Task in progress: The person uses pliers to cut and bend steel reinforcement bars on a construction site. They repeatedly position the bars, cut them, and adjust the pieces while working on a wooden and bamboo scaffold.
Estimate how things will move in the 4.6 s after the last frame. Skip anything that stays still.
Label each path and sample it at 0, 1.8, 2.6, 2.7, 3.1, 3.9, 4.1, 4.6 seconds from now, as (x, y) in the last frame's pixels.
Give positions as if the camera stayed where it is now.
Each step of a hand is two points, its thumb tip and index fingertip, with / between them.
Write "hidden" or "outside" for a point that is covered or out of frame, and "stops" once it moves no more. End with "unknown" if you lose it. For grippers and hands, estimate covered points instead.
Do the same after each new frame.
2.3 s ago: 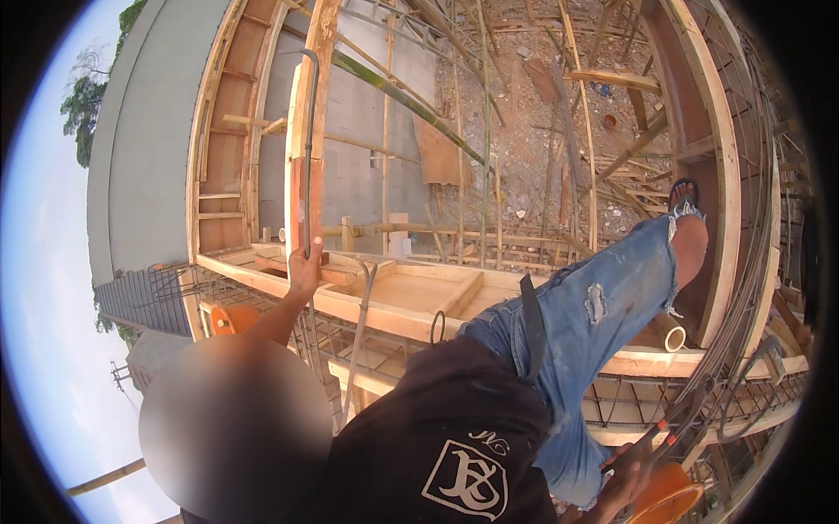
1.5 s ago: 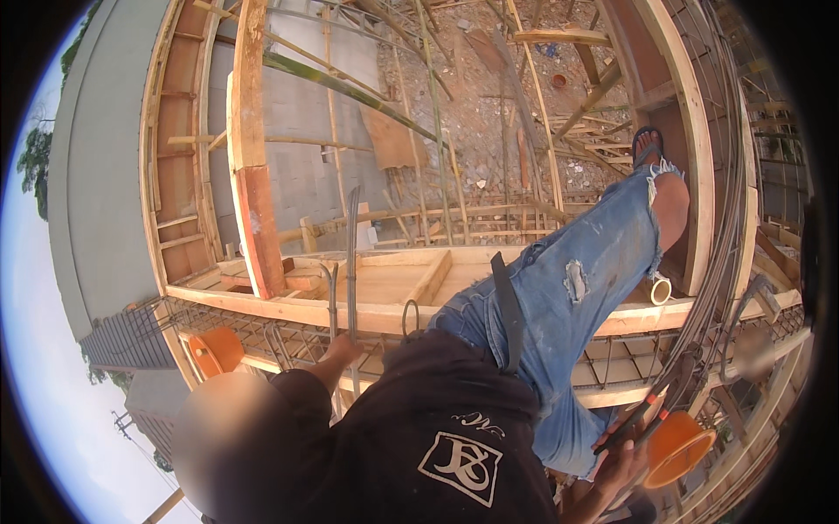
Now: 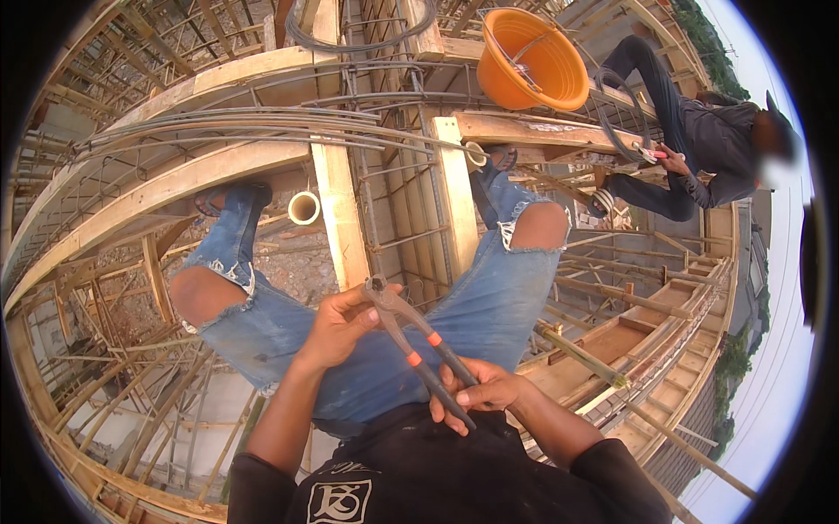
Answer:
pliers with red and black handles: (417, 343) (347, 236) stops
small bunch of tie wire: (375, 288) (300, 268) (303, 285) (312, 283) (281, 277) (295, 194) (223, 134) (230, 124)
bunch of long hooked rebars: (262, 118) (262, 118) (262, 118) (262, 118) (262, 118) (262, 118) (262, 118) (183, 127)
left hand: (378, 311)/(392, 289) (286, 264)/(301, 266) (271, 267)/(282, 268) (258, 262)/(264, 264) (246, 253)/(254, 257) (285, 176)/(289, 197) (241, 132)/(245, 157) (241, 116)/(248, 134)
right hand: (465, 395)/(446, 385) (347, 270)/(361, 242) (358, 267)/(356, 272) (372, 269)/(365, 270) (391, 274)/(396, 232) (342, 223)/(334, 238) (351, 162)/(353, 159) (332, 133)/(331, 120)

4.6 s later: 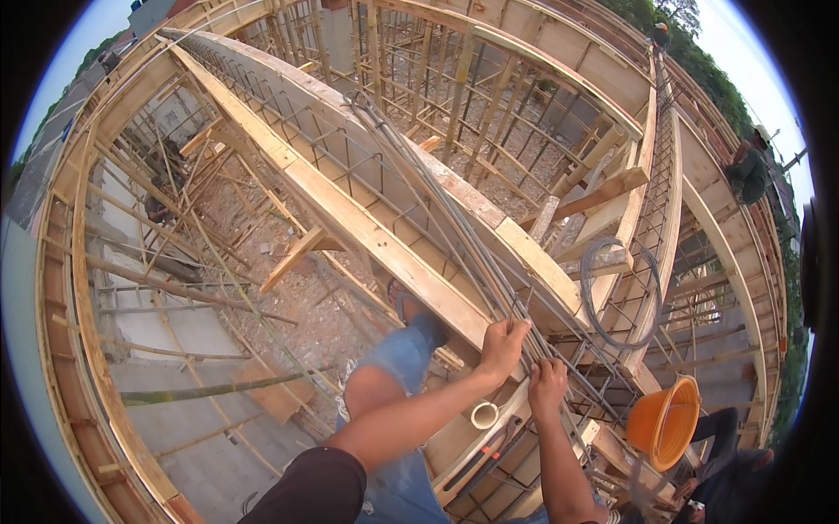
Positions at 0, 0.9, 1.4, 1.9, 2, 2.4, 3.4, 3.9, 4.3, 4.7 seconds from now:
small bunch of tie wire: (514, 314) (522, 304) (521, 306) (513, 298) (513, 298) (502, 293) (507, 295) (511, 294) (499, 291) (492, 289)
bunch of long hooked rebars: (465, 242) (461, 221) (476, 219) (469, 242) (471, 243) (487, 276) (475, 260) (477, 254) (483, 243) (474, 239)
left hand: (526, 320)/(519, 340) (533, 317)/(523, 336) (533, 314)/(526, 332) (523, 302)/(519, 326) (523, 301)/(518, 325) (511, 296)/(505, 315) (516, 296)/(510, 317) (520, 298)/(515, 319) (511, 297)/(506, 316) (503, 295)/(497, 314)
right hand: (534, 367)/(542, 359) (508, 298)/(514, 302) (530, 291)/(535, 303) (546, 372)/(549, 376) (543, 378)/(547, 378) (545, 392)/(551, 386) (549, 388)/(555, 380) (550, 379)/(553, 372) (510, 274)/(517, 265) (478, 250)/(489, 261)

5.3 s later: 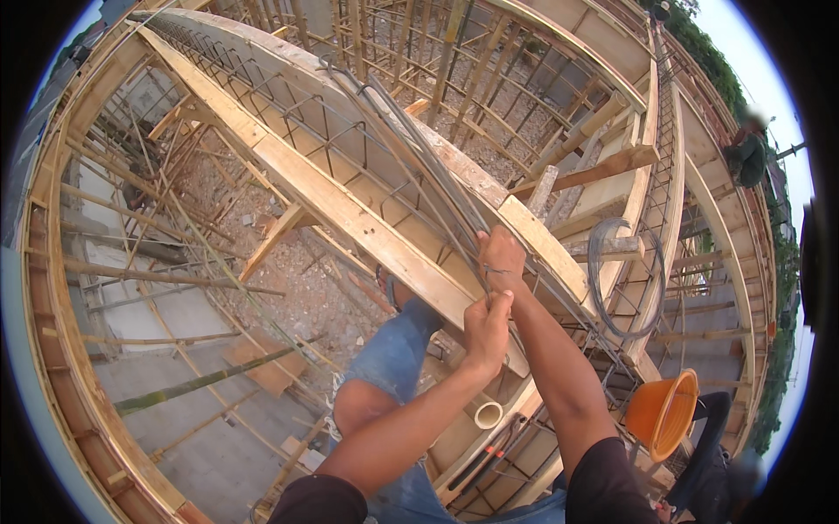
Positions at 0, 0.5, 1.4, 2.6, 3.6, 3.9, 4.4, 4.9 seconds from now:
small bunch of tie wire: (494, 280) (496, 280) (233, 435) (223, 395) (242, 374) (247, 396) (286, 421) (259, 430)
bunch of long hooked rebars: (469, 216) (565, 224) outside (387, 521) (456, 523) (459, 523) (445, 512) outside
left hand: (508, 291)/(501, 312) (509, 288)/(508, 311) (231, 427)/(275, 428) (231, 390)/(260, 377) (253, 390)/(247, 369) (261, 417)/(254, 396) (322, 428)/(308, 408) (291, 431)/(287, 430)
right hand: (481, 230)/(492, 238) (562, 220)/(561, 237) outside outside outside outside outside outside

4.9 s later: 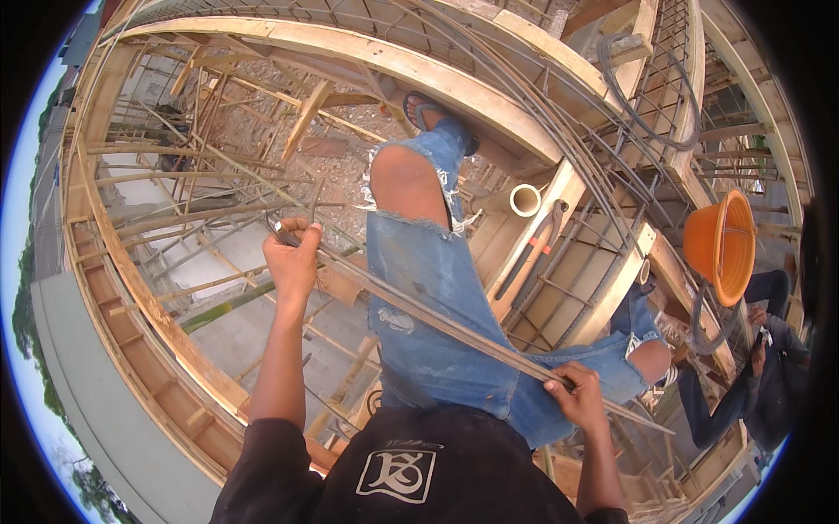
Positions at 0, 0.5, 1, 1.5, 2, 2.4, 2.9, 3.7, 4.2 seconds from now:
small bunch of tie wire: (286, 231) (287, 240) (273, 255) (259, 245) (291, 219) (290, 223) (292, 220) (285, 220) (273, 226)
bunch of long hooked rebars: (465, 338) (460, 347) (460, 353) (461, 354) (462, 325) (466, 328) (467, 330) (469, 334) (485, 331)
left hand: (318, 226)/(314, 228) (311, 228)/(308, 235) (289, 249)/(296, 247) (269, 227)/(280, 245) (309, 213)/(313, 213) (319, 219)/(319, 212) (310, 215)/(316, 215) (309, 222)/(313, 220) (284, 222)/(298, 218)
right hand: (544, 385)/(552, 376) (537, 380)/(538, 386) (542, 399)/(551, 389) (553, 417)/(557, 404) (569, 386)/(572, 378) (575, 382)/(577, 375) (570, 386)/(572, 379) (568, 389)/(573, 383) (576, 389)/(579, 377)

